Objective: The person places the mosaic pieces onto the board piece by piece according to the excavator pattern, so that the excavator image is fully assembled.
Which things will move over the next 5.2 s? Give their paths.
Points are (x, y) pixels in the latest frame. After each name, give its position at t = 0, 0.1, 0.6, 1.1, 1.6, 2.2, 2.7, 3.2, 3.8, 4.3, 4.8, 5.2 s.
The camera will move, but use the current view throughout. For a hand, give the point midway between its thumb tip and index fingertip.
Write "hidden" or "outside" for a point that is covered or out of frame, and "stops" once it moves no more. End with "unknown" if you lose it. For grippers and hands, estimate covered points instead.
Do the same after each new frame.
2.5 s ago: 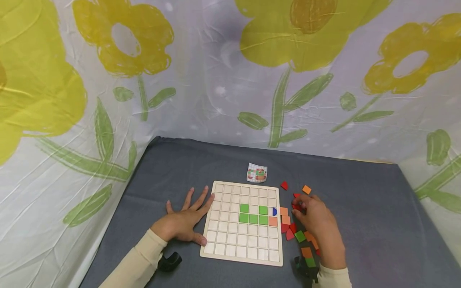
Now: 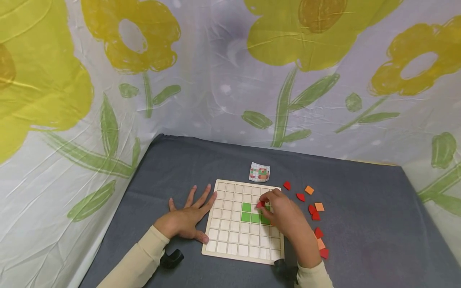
red quarter-circle tile: (312, 209) (312, 209) (312, 209) (312, 209) (312, 209) (312, 209) (314, 210) (308, 211) (265, 214) (247, 225) stops
right hand: (255, 206) (252, 208) (250, 209) (250, 210) (258, 205) (301, 206) (304, 209) (300, 211) (259, 214) (241, 224) stops

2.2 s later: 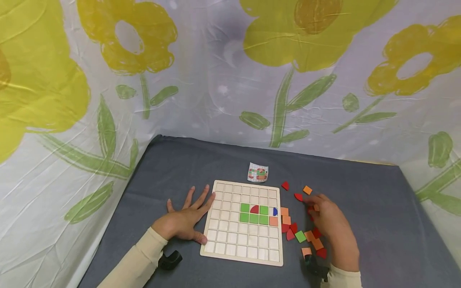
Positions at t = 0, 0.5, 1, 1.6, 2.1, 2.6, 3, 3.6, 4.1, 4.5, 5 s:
red quarter-circle tile: (310, 210) (312, 210) (306, 211) (263, 214) (245, 226) stops
right hand: (299, 206) (302, 209) (299, 211) (258, 214) (239, 225) (237, 228) (237, 228) (248, 221) (282, 216) (279, 219) (284, 217)

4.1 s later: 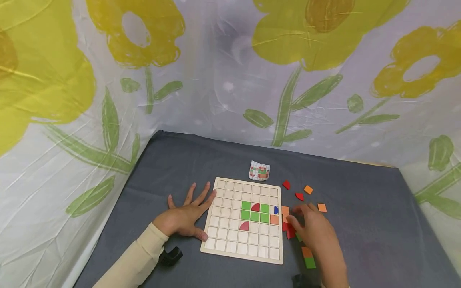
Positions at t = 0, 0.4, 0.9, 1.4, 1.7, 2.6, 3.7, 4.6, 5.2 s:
orange square tile: (285, 218) (287, 218) (294, 217) (294, 217) (284, 217) (256, 227) stops
right hand: (282, 215) (280, 217) (285, 216) (283, 215) (275, 215) (248, 228) (252, 223) (277, 208) (277, 212)

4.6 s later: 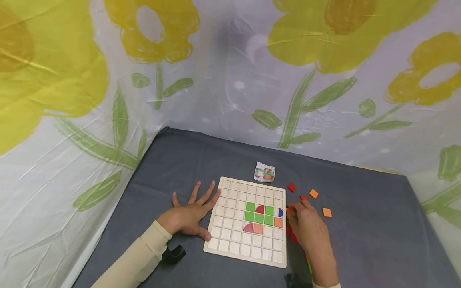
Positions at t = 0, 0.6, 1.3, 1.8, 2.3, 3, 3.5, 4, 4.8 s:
orange square tile: (290, 211) (290, 216) (270, 230) stops
red quarter-circle tile: (321, 224) (321, 224) (321, 224) (321, 224) (321, 224) (320, 222) (314, 217) (290, 225) (279, 232)
right hand: (282, 210) (282, 214) (262, 231) (261, 232) (263, 231) (309, 223) (306, 218) (284, 222) (272, 232)

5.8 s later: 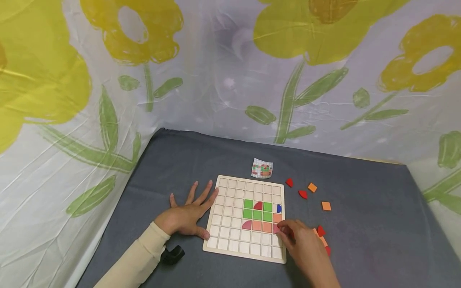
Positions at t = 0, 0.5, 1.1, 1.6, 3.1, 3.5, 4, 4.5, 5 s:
red quarter-circle tile: (299, 226) (299, 226) (299, 226) (299, 226) (294, 225) (264, 231) (247, 235) stops
right hand: (272, 229) (302, 228) (303, 235) (304, 234) (285, 224) (255, 232) (238, 238) stops

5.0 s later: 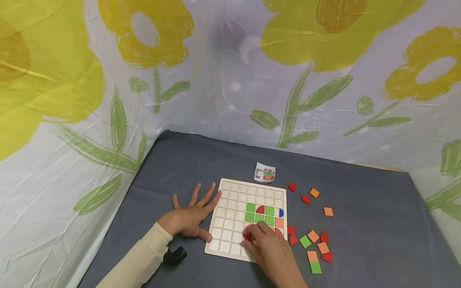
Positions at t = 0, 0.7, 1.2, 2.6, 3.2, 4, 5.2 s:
orange square tile: (313, 236) (313, 236) (315, 237) (269, 233) (259, 239) stops
right hand: (238, 238) (264, 227) (301, 234) (264, 230) (253, 238) (253, 240) (315, 247)

